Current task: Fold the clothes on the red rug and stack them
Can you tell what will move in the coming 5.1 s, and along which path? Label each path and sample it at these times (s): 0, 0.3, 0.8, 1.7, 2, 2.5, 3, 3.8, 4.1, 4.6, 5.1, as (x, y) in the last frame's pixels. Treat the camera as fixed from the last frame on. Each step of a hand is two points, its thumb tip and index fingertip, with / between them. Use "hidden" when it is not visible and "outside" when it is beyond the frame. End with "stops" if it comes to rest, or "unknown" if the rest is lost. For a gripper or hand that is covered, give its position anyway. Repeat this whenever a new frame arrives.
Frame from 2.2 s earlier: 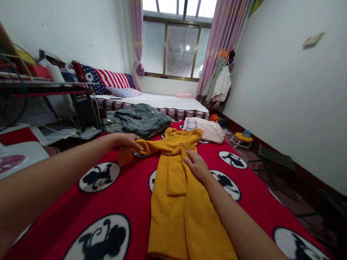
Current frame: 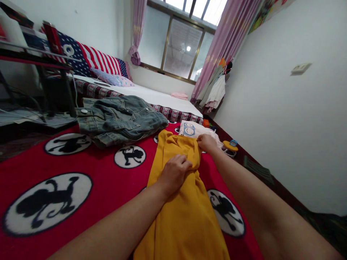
mustard yellow garment: (179, 195) (180, 195) (179, 193) (178, 211) (178, 220) (177, 213) stops
left hand: (190, 168)/(190, 169) (182, 167)/(186, 160) (176, 161)/(179, 156) (176, 158)/(176, 154) (175, 157)/(175, 154) (170, 153)/(172, 151) (167, 152)/(173, 147) (187, 172)/(189, 171) stops
right hand: (198, 141)/(196, 140) (185, 141)/(182, 139) (180, 144)/(177, 141) (202, 244)/(183, 247) outside (182, 186)/(183, 178) (189, 184)/(192, 171) (188, 187)/(186, 184) stops

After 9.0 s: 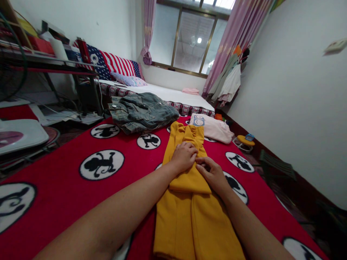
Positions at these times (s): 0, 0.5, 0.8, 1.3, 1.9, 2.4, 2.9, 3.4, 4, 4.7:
left hand: (196, 154)/(198, 154) (196, 154)/(198, 154) (196, 154)/(198, 154) (196, 154)/(198, 154) (196, 154)/(198, 154) (196, 154)/(198, 154) (196, 154)/(198, 154) (196, 154)/(198, 154) (196, 154)/(198, 154) (194, 154)/(196, 146)

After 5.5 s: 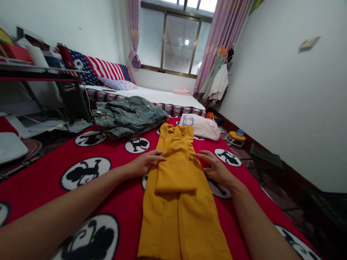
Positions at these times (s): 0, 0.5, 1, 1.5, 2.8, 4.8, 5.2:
mustard yellow garment: (178, 181) (176, 180) (173, 139) (181, 145) (176, 148) hidden (196, 120)
left hand: (156, 163)/(167, 161) (153, 201)/(166, 209) unknown
right hand: (202, 169)/(194, 156) (187, 182)/(178, 171) (184, 147)/(183, 150) (195, 143)/(194, 140) (183, 145)/(186, 148) unknown

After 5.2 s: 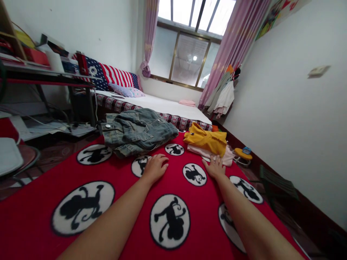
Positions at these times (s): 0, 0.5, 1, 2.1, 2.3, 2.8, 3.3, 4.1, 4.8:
blue denim jacket: (138, 131) (138, 131) (144, 131) (154, 190) (159, 219) (159, 219) (140, 213) (152, 216) (159, 201)
brown patterned garment: hidden hidden hidden (151, 131) (151, 131) (151, 131) (151, 131) (151, 131) (141, 130)
left hand: (167, 164)/(169, 160) (166, 166)/(169, 161) (144, 133)/(132, 131) unknown
right hand: (203, 159)/(213, 154) (203, 175)/(208, 169) (204, 175)/(207, 170) (228, 170)/(214, 170) (216, 173)/(205, 175) (192, 181)/(187, 180) (163, 209)/(170, 183) unknown

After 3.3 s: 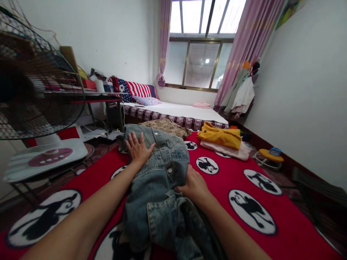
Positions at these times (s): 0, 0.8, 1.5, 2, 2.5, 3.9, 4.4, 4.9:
blue denim jacket: (163, 184) (171, 186) (176, 184) (174, 183) (174, 184) (184, 184) hidden hidden
brown patterned garment: (167, 127) (167, 127) (160, 129) (160, 129) hidden (152, 128) stops
left hand: (154, 144)/(141, 133) (156, 151)/(150, 153) (171, 141)/(175, 129) (170, 141)/(178, 134) unknown

